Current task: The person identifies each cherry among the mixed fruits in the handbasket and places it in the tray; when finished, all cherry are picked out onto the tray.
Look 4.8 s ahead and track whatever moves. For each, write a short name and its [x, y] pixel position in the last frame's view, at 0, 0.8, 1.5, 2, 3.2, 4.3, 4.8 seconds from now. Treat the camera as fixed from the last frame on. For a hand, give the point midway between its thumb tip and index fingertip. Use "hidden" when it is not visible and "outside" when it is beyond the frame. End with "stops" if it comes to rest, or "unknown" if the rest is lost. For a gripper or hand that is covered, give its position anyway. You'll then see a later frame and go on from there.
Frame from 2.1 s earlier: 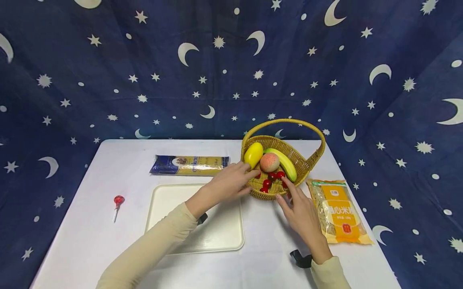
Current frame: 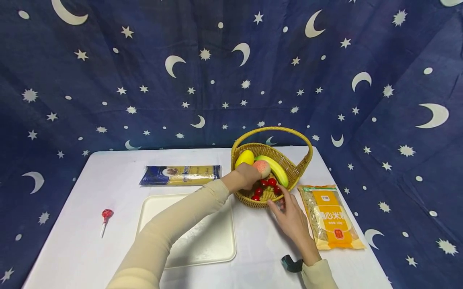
red cherry: hidden [249, 175] [186, 185] [155, 195] [154, 211] stops
left hand: [254, 184] [252, 178] [191, 185] [160, 194] [158, 209] [206, 188] [237, 182]

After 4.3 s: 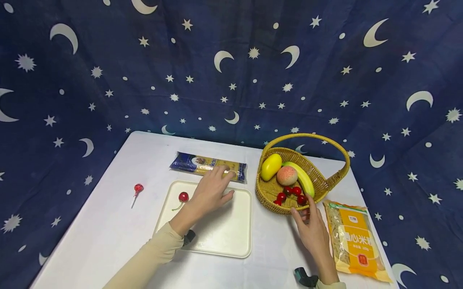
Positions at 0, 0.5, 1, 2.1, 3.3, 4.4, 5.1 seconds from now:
dark red cherry: [281, 197] [281, 197] [281, 197] hidden hidden [291, 185] [233, 181]
left hand: [235, 183] [267, 183] [289, 186] [288, 197] [287, 191] [298, 190] [241, 186]

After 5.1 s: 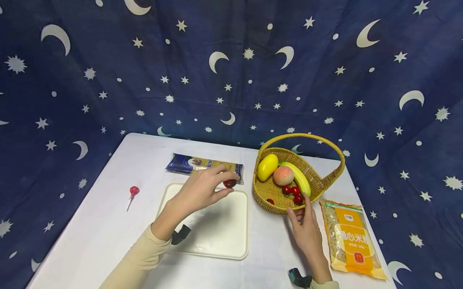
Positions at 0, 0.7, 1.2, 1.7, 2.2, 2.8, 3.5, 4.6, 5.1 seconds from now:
dark red cherry: [229, 182] [205, 193] [201, 196] [199, 199] stops
left hand: [237, 186] [212, 195] [206, 199] [204, 202] [209, 198] [226, 189] [275, 183] [279, 201] [278, 200]

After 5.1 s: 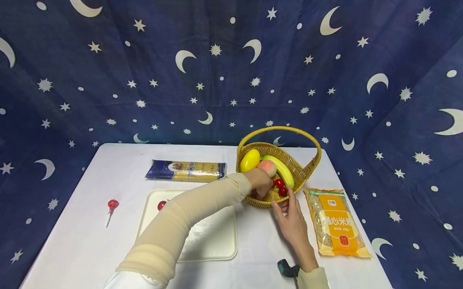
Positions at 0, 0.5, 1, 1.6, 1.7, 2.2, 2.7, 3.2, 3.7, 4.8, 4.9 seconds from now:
red cherry: hidden hidden [260, 186] [236, 184] [229, 183] [191, 198] [154, 215] [148, 226] [151, 231] hidden hidden
left hand: [261, 195] [264, 192] [261, 191] [242, 187] [235, 186] [197, 199] [160, 214] [153, 226] [155, 232] [174, 209] [181, 205]

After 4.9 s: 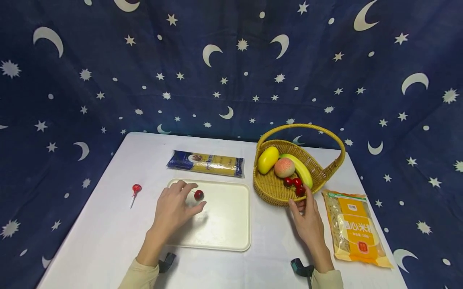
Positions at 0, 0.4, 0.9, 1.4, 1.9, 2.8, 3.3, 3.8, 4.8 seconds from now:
red cherry: [288, 182] [288, 182] [288, 182] [288, 182] hidden hidden hidden [291, 177] [268, 178]
left hand: [201, 196] [229, 186] [264, 180] [289, 182] [294, 185] [293, 187] [289, 189] [293, 182] [272, 181]

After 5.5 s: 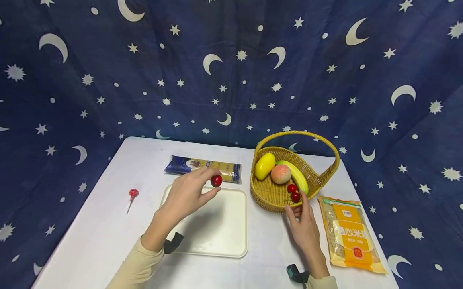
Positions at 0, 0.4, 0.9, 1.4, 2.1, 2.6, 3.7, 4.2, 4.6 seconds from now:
red cherry: [216, 181] [200, 191] [190, 215] [192, 224] [192, 224] hidden hidden hidden hidden
left hand: [221, 184] [204, 194] [193, 218] [194, 227] [202, 222] [227, 207] [283, 191] [295, 188] [294, 190]

